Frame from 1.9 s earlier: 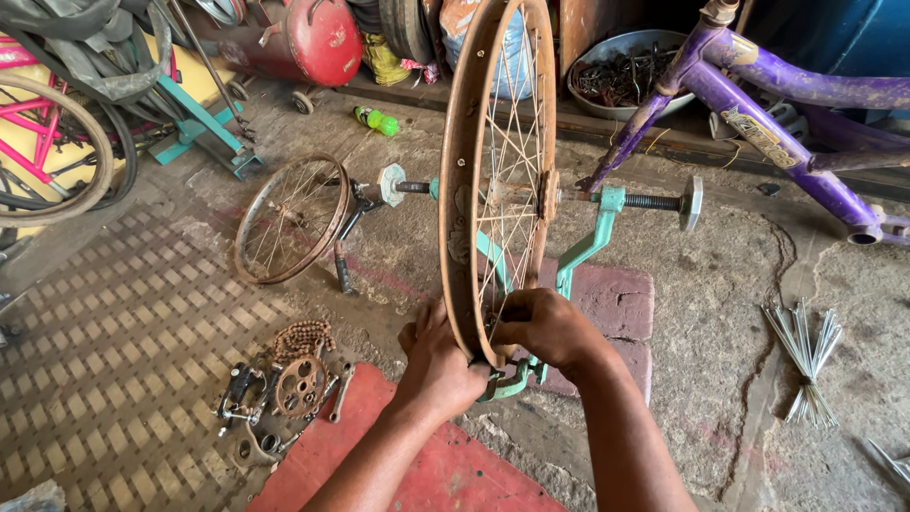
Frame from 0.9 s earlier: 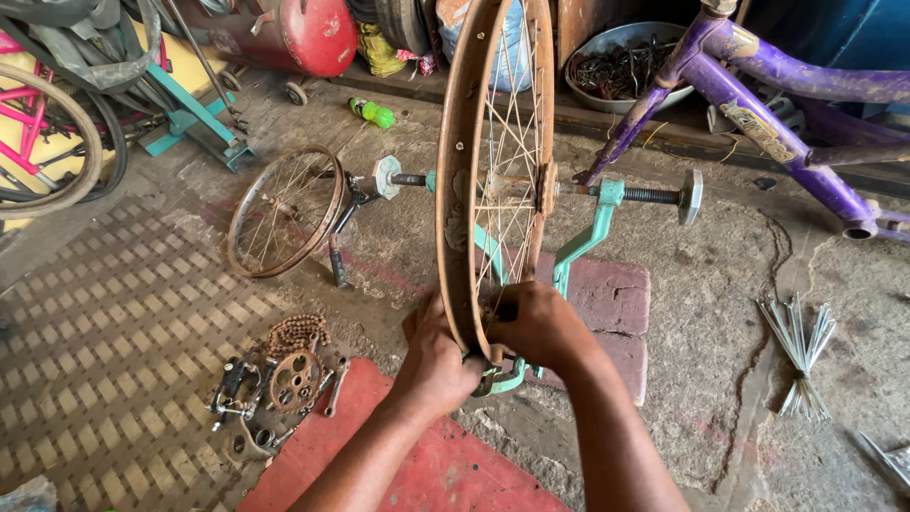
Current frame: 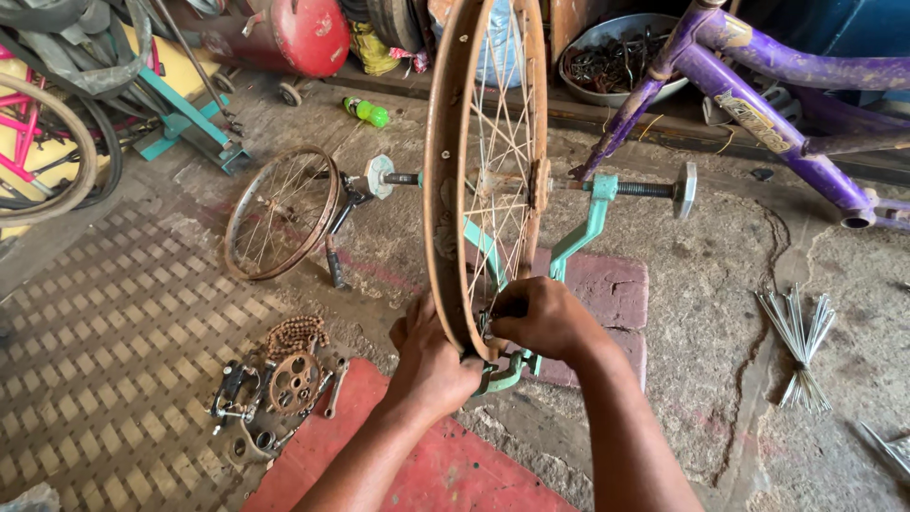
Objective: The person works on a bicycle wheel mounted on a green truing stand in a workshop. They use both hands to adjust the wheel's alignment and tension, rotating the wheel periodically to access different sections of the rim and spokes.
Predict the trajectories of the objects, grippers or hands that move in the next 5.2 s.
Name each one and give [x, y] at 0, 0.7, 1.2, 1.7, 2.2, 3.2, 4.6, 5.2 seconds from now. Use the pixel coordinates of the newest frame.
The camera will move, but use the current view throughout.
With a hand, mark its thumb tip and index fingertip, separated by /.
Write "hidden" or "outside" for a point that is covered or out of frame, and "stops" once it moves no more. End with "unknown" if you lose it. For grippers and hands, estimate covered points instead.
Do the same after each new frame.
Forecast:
rusty spoked bicycle wheel with sprocket: [486, 172] [495, 171] [492, 171] [489, 174] [488, 175] [450, 175] [492, 193] [486, 198]
small round metal spoke wrench: [485, 321] [492, 318] [506, 303] [499, 313] [490, 319] hidden hidden hidden
left hand: [492, 349]/[483, 318] [499, 345]/[474, 288] [477, 353]/[477, 342] [479, 362]/[481, 331] [473, 362]/[485, 354] [414, 243]/[402, 241] [431, 358]/[459, 328] [445, 360]/[465, 333]
right hand: [495, 327]/[496, 317] [499, 329]/[485, 313] [518, 301]/[515, 288] [507, 315]/[502, 301] [491, 322]/[494, 314] [520, 308]/[518, 298] [546, 380]/[558, 358] [543, 378]/[554, 364]

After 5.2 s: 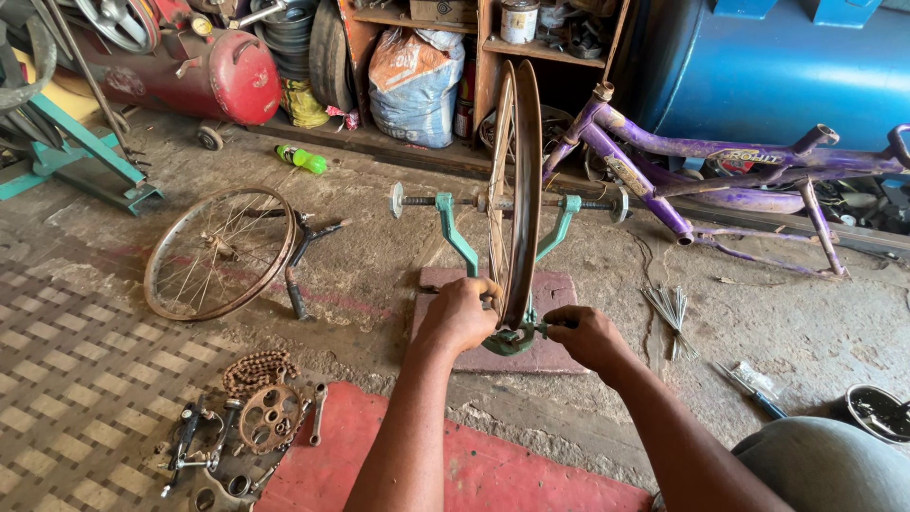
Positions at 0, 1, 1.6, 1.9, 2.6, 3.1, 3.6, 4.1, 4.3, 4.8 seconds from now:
rusty spoked bicycle wheel with sprocket: [515, 199] [515, 196] [521, 196] [510, 182] [485, 179] stops
small round metal spoke wrench: hidden hidden [546, 281] [527, 286] [507, 289] [499, 295] [498, 298] [509, 287] [502, 296] [496, 295]
left hand: [490, 319]/[496, 301] [514, 265]/[505, 263] [520, 337]/[499, 312] [512, 330]/[501, 318] [489, 324]/[486, 314] [484, 326]/[482, 316] [495, 327]/[488, 313] [499, 322]/[494, 314] [497, 322]/[494, 314] [492, 324]/[487, 316]
right hand: [548, 331]/[547, 324] [547, 329]/[548, 323] [548, 282]/[547, 271] [533, 284]/[528, 278] [515, 281]/[503, 278] [497, 298]/[505, 297] [507, 300]/[487, 289] [518, 279]/[508, 278] [513, 289]/[503, 286] [498, 294]/[507, 296]

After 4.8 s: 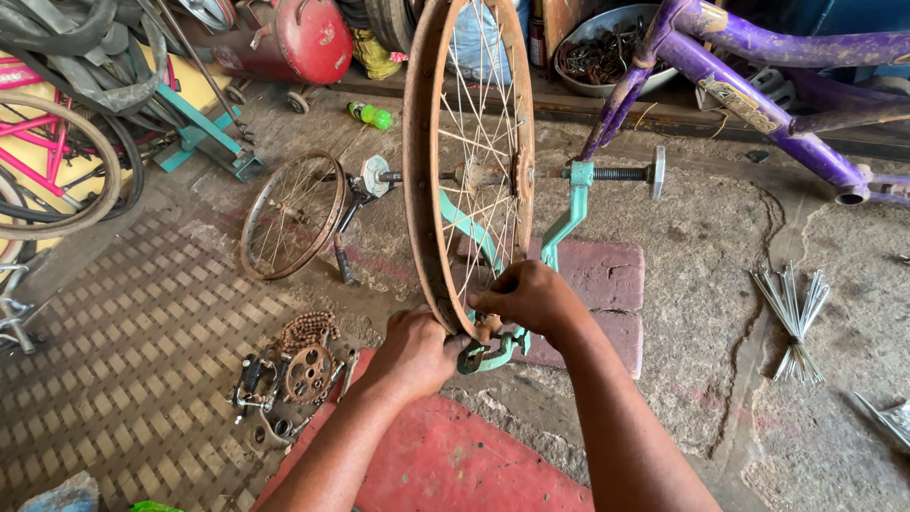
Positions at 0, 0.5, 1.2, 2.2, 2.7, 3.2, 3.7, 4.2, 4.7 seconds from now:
right hand: [475, 303]/[500, 302] [469, 302]/[495, 307] [487, 301]/[482, 288] [478, 290]/[496, 297] [479, 299]/[492, 290] [497, 291]/[492, 286] [482, 288]/[499, 297] [473, 291]/[504, 289] [478, 295]/[503, 296]

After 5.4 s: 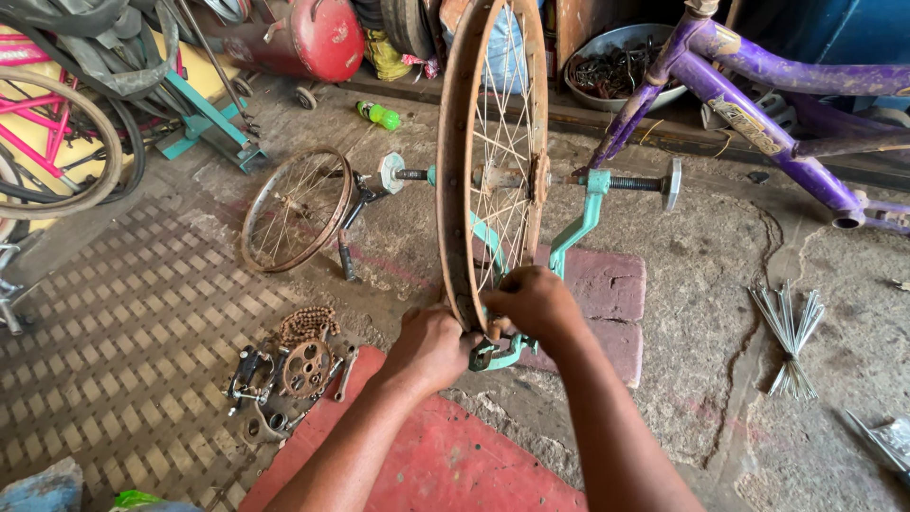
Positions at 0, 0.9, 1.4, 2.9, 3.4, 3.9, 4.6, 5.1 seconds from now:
rusty spoked bicycle wheel with sprocket: [492, 168] [499, 169] [513, 165] [505, 170] stops
small round metal spoke wrench: [492, 307] [523, 302] hidden hidden hidden [510, 303] stops
left hand: [476, 338]/[478, 326] [479, 342]/[476, 330] [478, 341]/[476, 343] stops
right hand: [490, 302]/[503, 301] [534, 296]/[529, 287] [519, 301]/[523, 302] [515, 307]/[514, 299] [509, 311]/[518, 302] [513, 296]/[512, 291] [505, 302]/[521, 306] [498, 306]/[523, 311]

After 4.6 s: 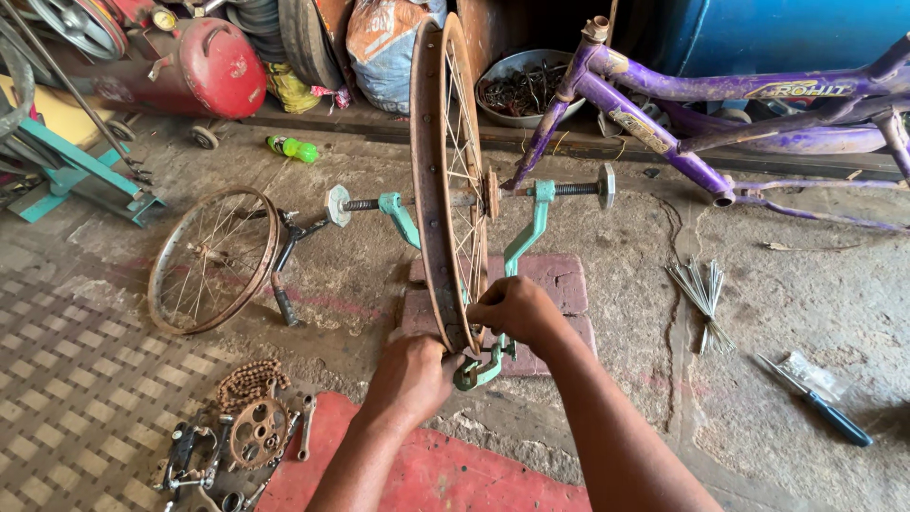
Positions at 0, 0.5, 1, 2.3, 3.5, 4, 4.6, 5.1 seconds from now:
left hand: [457, 360]/[446, 362] [449, 361]/[445, 360] [455, 354]/[450, 345] [462, 353]/[448, 360] [466, 346]/[460, 341] [463, 349]/[466, 338] [472, 342]/[460, 349] [450, 361]/[450, 362]
right hand: [472, 313]/[485, 315] [465, 319]/[488, 320] [476, 303]/[477, 297] [480, 307]/[476, 299] [455, 313]/[484, 317] [469, 326]/[453, 316] [465, 319]/[468, 315] [483, 312]/[479, 304]

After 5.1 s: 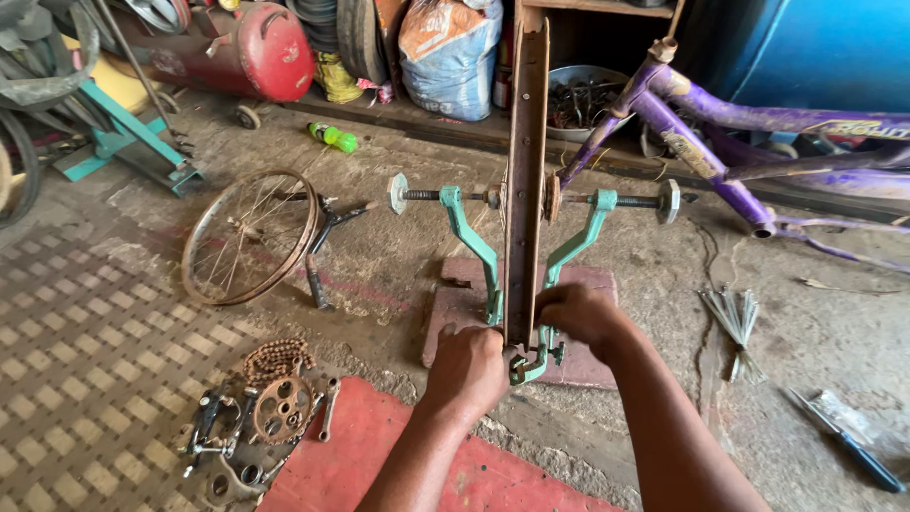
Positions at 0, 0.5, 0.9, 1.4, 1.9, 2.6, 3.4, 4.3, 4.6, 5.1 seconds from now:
rusty spoked bicycle wheel with sprocket: [526, 185] [535, 192] [533, 194] [528, 191] [536, 215] [522, 214] [533, 205] [535, 207] [527, 203] [509, 192]
small round metal spoke wrench: hidden hidden hidden hidden hidden hidden hidden hidden [566, 298] [525, 308]
left hand: [502, 357]/[501, 358] [493, 358]/[501, 362] [511, 354]/[499, 362] [504, 342]/[497, 348] [528, 316]/[511, 329] [532, 269]/[516, 281] [494, 369]/[489, 343] [529, 366]/[513, 363] [527, 354]/[513, 365] [518, 352]/[516, 356]
right hand: [537, 314]/[530, 306] [520, 322]/[520, 315] [530, 324]/[522, 316] [578, 295]/[568, 284] [632, 353]/[610, 347] [624, 322]/[626, 315] [586, 295]/[588, 283] [603, 282]/[598, 250] [573, 304]/[566, 292] [537, 306]/[526, 299]

